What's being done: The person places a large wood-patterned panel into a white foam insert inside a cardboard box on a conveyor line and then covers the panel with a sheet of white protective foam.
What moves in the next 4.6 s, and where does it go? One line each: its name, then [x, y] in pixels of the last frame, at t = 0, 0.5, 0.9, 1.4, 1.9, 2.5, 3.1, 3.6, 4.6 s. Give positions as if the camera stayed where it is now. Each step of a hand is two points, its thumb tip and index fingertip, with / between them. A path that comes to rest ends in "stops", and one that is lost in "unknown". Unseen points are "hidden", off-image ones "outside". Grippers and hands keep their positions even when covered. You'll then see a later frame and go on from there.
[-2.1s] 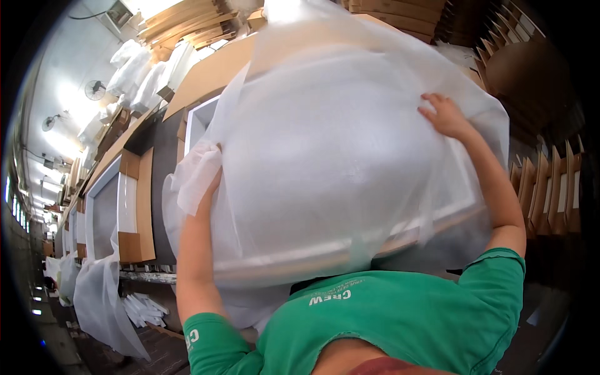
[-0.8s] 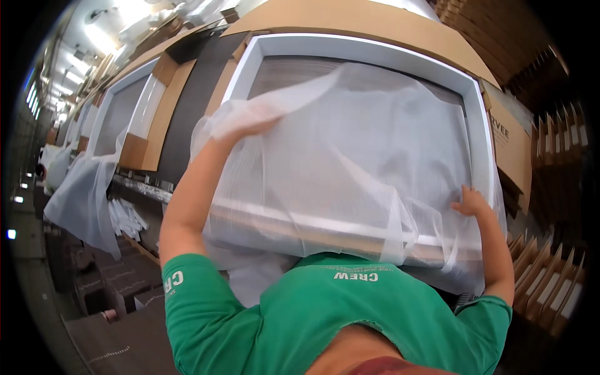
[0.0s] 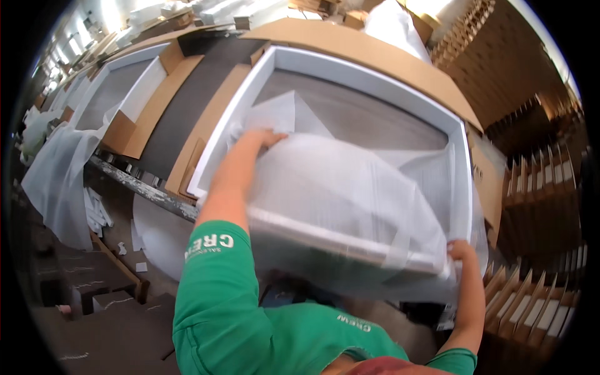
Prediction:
translucent white foam sheet: [342, 202] [336, 201] [331, 210] [328, 195] [322, 198] [328, 198] [327, 188] [327, 198] [308, 194]
left hand: [285, 136]/[275, 123] [233, 143]/[229, 123] [247, 104]/[232, 80] [204, 90]/[197, 79] [317, 153]/[319, 148] [263, 110]/[273, 96] [250, 108]/[232, 101] [249, 111]/[224, 109] [258, 140]/[251, 135]
right hand: [444, 253]/[447, 246] [435, 252]/[437, 242] [438, 194]/[439, 193] [435, 168]/[445, 166] [428, 176]/[431, 166] [436, 190]/[440, 183] [430, 192]/[432, 191] [426, 196]/[426, 198] [417, 180]/[413, 170]

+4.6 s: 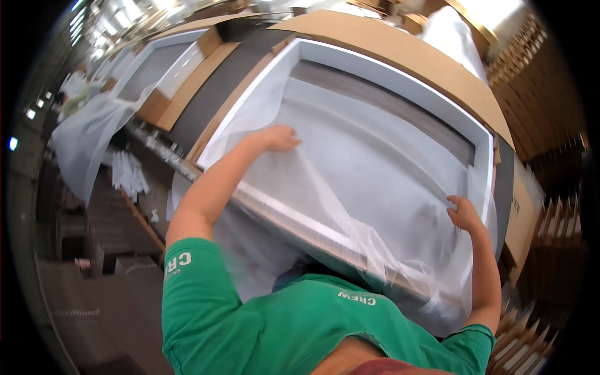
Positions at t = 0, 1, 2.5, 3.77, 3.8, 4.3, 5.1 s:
translucent white foam sheet: [342, 202] [260, 247] stops
grey-brown wood-patterned panel: hidden hidden [110, 336] [323, 127] [322, 126] [314, 132] [330, 131]
right hand: [451, 210]/[450, 198] [142, 307]/[134, 303] [156, 167]/[182, 165] [472, 159]/[469, 167] [469, 158]/[465, 166] [447, 154]/[448, 161] [360, 202]/[359, 181]

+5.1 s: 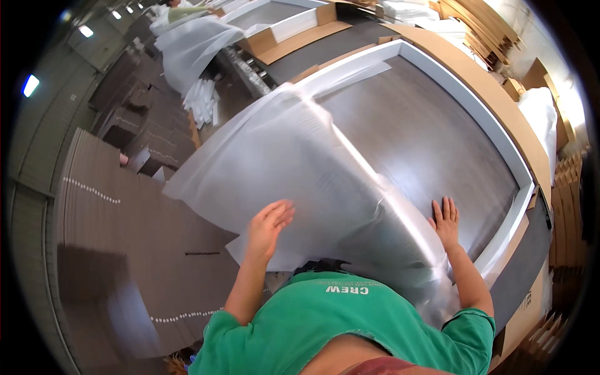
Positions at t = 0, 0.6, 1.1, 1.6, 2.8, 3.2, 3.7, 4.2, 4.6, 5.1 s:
left hand: [279, 207]/[286, 202] [275, 265]/[272, 257] [284, 273]/[281, 267] [327, 338]/[326, 332] [315, 311]/[315, 302] [323, 293]/[323, 285] [351, 333]/[349, 326] outside/[351, 373] outside unknown
right hand: [430, 219]/[436, 202] [431, 312]/[439, 306] [344, 341]/[352, 336] [363, 372]/[365, 369] [360, 364]/[361, 362] outside outside outside outside outside/[474, 373]

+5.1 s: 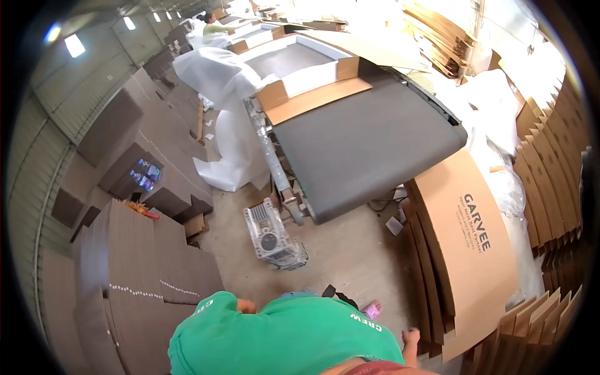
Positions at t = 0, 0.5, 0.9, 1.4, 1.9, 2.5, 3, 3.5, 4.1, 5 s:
GARVEE cardboard box with foam lining: [469, 234] [483, 224] [469, 223] [479, 231] [474, 258] [508, 270] [537, 254] [521, 189] [368, 167] [351, 156]
right hand: [404, 332]/[410, 330] [441, 287]/[452, 283] [435, 280]/[436, 280] [478, 304]/[476, 306] [492, 346]/[494, 345] [539, 321]/[533, 336] unknown

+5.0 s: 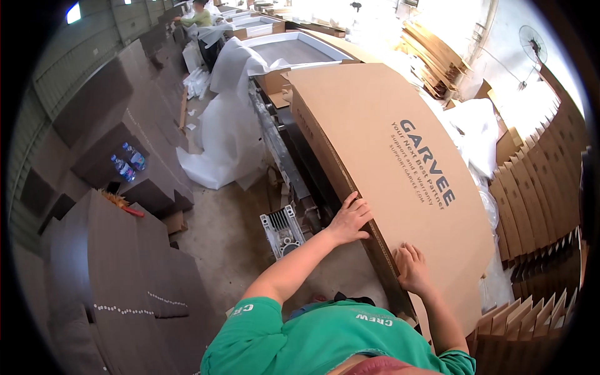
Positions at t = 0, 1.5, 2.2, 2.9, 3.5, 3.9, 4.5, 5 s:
GARVEE cardboard box with foam lining: [398, 178] [398, 178] [392, 175] [393, 173] [391, 178] [394, 176] [375, 164] [349, 147]
long white foam strip: hidden [419, 157] [416, 147] [430, 134] [423, 131] stops
left hand: [368, 235]/[371, 217] [353, 205]/[361, 187] [340, 196]/[353, 183] [336, 193]/[347, 181] [335, 190]/[348, 177] [339, 186]/[352, 166] [221, 281]/[214, 272] [216, 309]/[208, 304]
right hand: [403, 272]/[403, 249] [472, 164]/[479, 154] [435, 192]/[444, 179] [455, 163]/[457, 160] [454, 168]/[457, 157] [397, 218]/[384, 223] [387, 218]/[386, 219] [272, 194]/[267, 182]

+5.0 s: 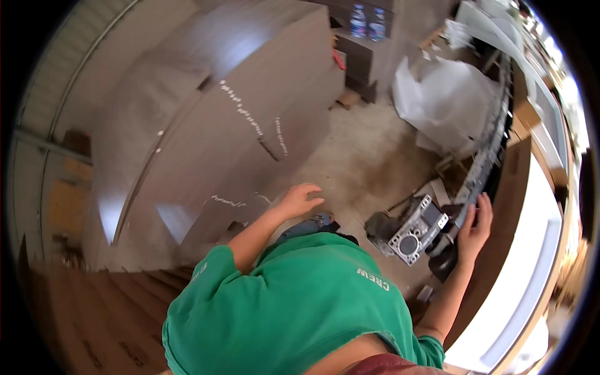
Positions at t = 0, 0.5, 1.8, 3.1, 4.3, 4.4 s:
grey-brown wood-patterned panel: [141, 141] [141, 141] [204, 137] [434, 139] [510, 184] [510, 185]
left hand: [320, 201]/[318, 190] [325, 147]/[324, 138] [140, 244]/[149, 229] [270, 79]/[288, 67] [503, 99]/[504, 99] [505, 101]/[505, 101]
right hand: [473, 208]/[481, 198] [382, 151]/[383, 140] [307, 56]/[306, 64] [530, 251]/[517, 258] [451, 363]/[438, 367] [451, 363]/[437, 367]

